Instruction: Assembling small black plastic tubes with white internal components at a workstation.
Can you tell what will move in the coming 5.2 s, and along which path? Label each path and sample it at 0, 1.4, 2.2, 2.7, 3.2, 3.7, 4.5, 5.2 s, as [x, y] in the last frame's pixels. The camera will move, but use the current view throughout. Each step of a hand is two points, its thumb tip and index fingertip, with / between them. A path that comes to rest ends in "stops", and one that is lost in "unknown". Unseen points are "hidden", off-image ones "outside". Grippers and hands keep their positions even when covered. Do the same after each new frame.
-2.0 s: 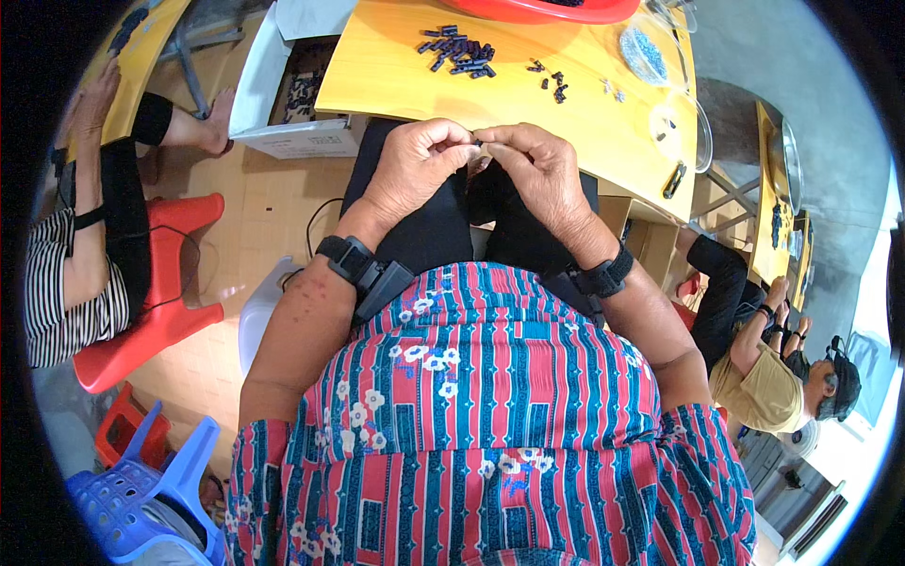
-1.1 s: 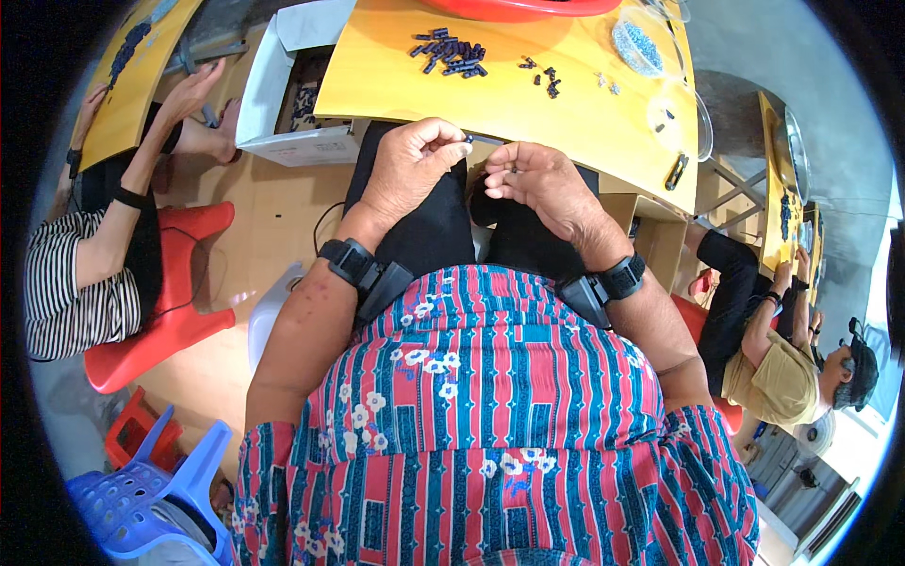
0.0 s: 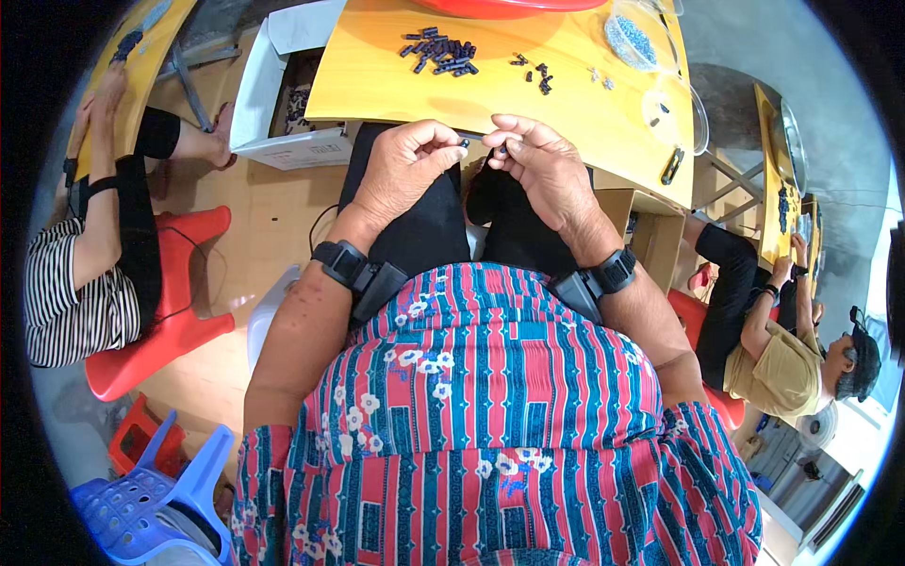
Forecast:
small black plastic insert: [502, 147] [478, 149] [479, 151] [477, 148] stops
right hand: [511, 139]/[492, 122] [488, 139]/[481, 123] [485, 139]/[483, 125] [478, 147]/[477, 141] [490, 140]/[479, 128] stops

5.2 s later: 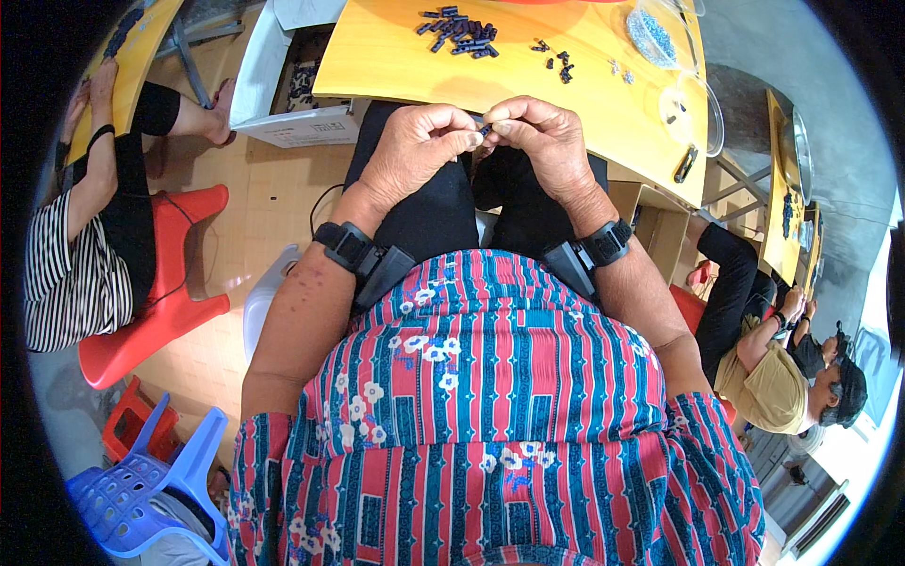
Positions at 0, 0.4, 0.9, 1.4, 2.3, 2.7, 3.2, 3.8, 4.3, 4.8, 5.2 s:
black plastic tube: [481, 132] [484, 125] [485, 125] [486, 124] [480, 113] [481, 115] [483, 118] [486, 122] [474, 114] hidden hidden
left hand: [473, 137]/[472, 140] [476, 133]/[475, 134] [480, 135]/[477, 134] [479, 140]/[476, 135] [471, 126]/[468, 116] [467, 140]/[464, 130] [468, 151]/[464, 143] [464, 129]/[458, 123] [466, 129]/[462, 120] [468, 141]/[462, 133] [475, 162]/[467, 155]
right hand: [498, 125]/[488, 121] [497, 125]/[482, 111] [500, 124]/[482, 112] [490, 130]/[479, 120] [486, 111]/[486, 110] [473, 128]/[480, 130] [472, 144]/[484, 146] [484, 136]/[477, 126] [475, 122]/[471, 119] [475, 129]/[476, 129] [475, 157]/[487, 157]

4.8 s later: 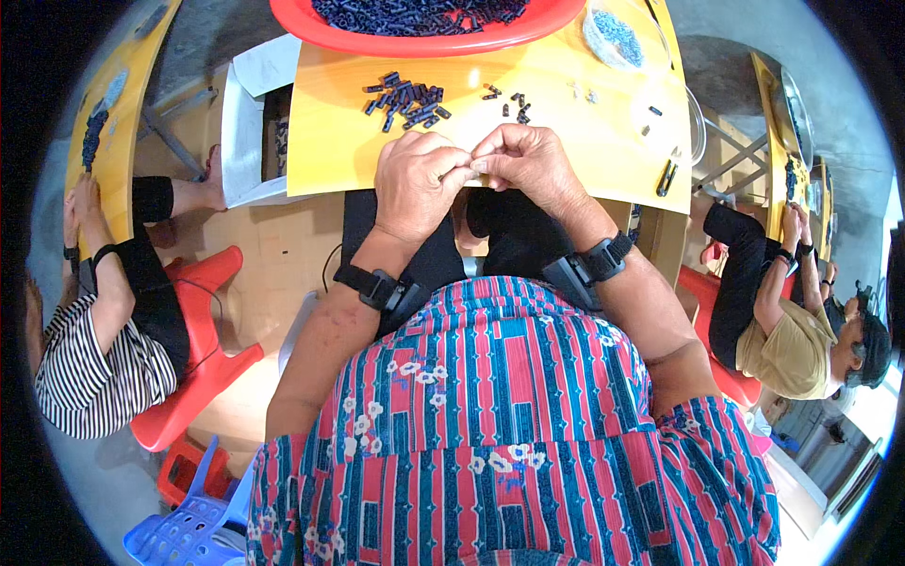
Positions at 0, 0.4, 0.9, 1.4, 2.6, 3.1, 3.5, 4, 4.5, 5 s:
black plastic tube: hidden hidden hidden [463, 179] hidden [685, 127] stops
black plastic tube: hidden hidden hidden hidden [461, 96] [461, 96] [473, 100] [489, 121] [484, 136] [475, 159]
left hand: [470, 173]/[463, 167] [480, 195]/[470, 191] [476, 187]/[464, 183] [456, 178]/[446, 176] [446, 200]/[444, 194] [457, 197]/[454, 193] [464, 200]/[460, 196] [462, 195]/[459, 191] [457, 161]/[455, 139] [466, 154]/[467, 153]
right hand: [475, 161]/[477, 160] [478, 190]/[490, 189] [474, 181]/[484, 180] [472, 174]/[450, 160] [648, 106]/[648, 99] [483, 106]/[482, 91] [488, 100]/[483, 93] [504, 119]/[502, 111] [497, 129]/[496, 119] [483, 154]/[476, 139]

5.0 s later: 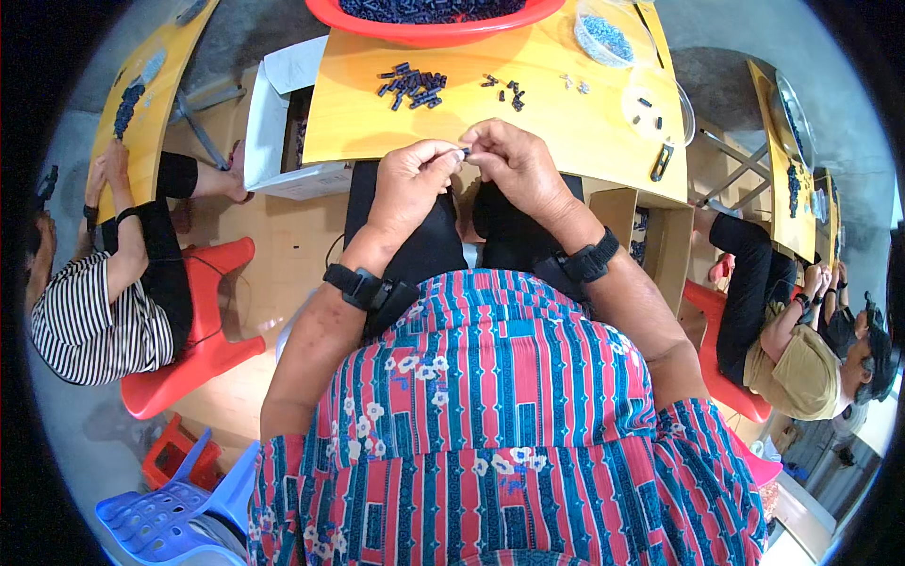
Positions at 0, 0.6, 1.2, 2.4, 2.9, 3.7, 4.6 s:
black plastic tube: [465, 150] [461, 159] [464, 166] [468, 175] stops
left hand: [459, 158]/[460, 158] [450, 161]/[462, 162] [455, 181]/[455, 177] [456, 195]/[457, 187] stops
right hand: [476, 158]/[468, 144] [470, 159]/[462, 153] [473, 167]/[469, 161] [590, 111]/[587, 105] [588, 112]/[590, 106] [590, 112]/[586, 108] [587, 114]/[583, 111]

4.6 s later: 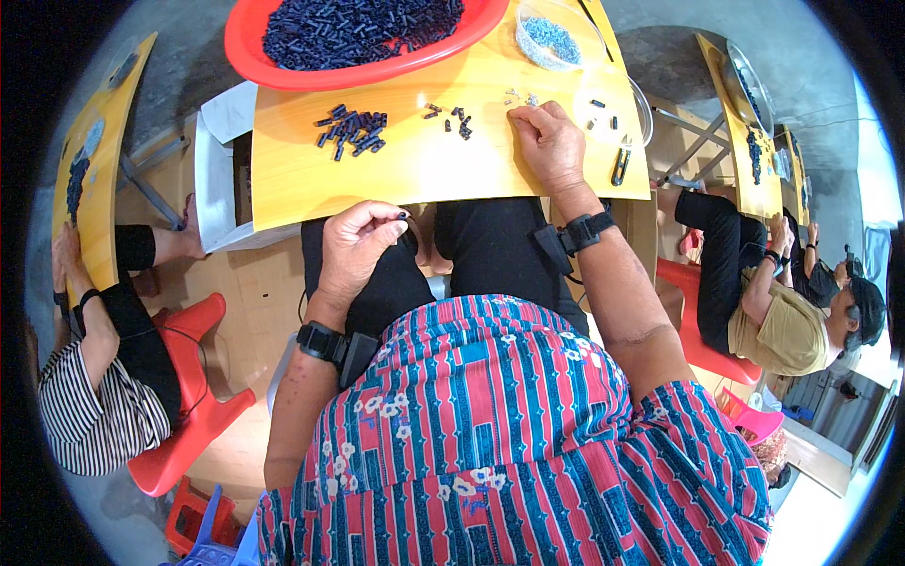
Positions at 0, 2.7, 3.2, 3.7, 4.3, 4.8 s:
tiny white internal component: [509, 113] [411, 199] [412, 198] [408, 200] hidden hidden
right hand: [521, 121]/[517, 118] [419, 199]/[407, 186] [421, 200]/[413, 190] [426, 200]/[411, 198] [424, 205]/[416, 196] [466, 129]/[473, 121]

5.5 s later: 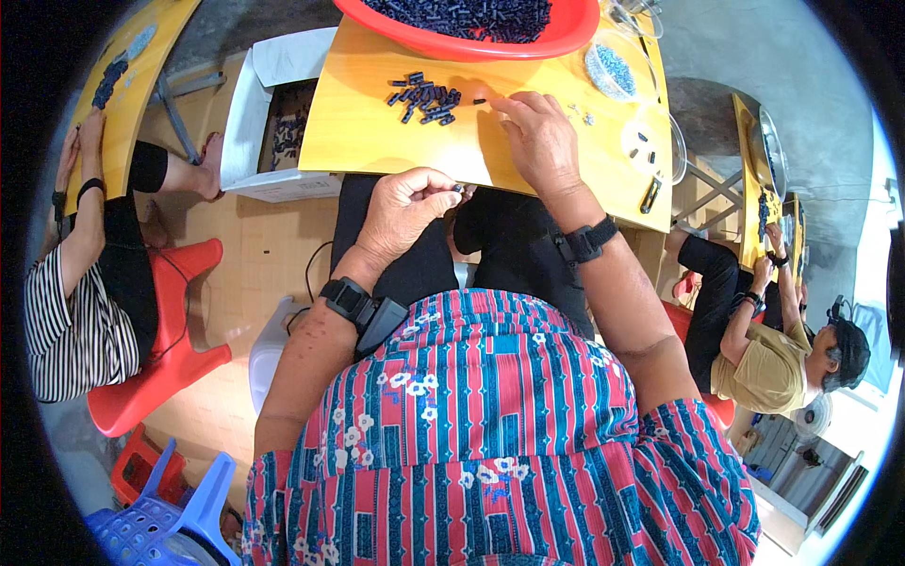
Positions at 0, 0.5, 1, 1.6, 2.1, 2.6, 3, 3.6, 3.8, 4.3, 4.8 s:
small black plastic insert: [479, 100] [467, 94] [483, 100] [482, 153] [460, 175] [456, 180] stops
right hand: [509, 123]/[499, 105] [491, 108]/[475, 93] [489, 102]/[484, 100] [484, 145]/[475, 138] [466, 164]/[455, 158] [464, 168]/[454, 161] [464, 170]/[454, 163] [460, 173]/[457, 168] [455, 174]/[449, 168] stops

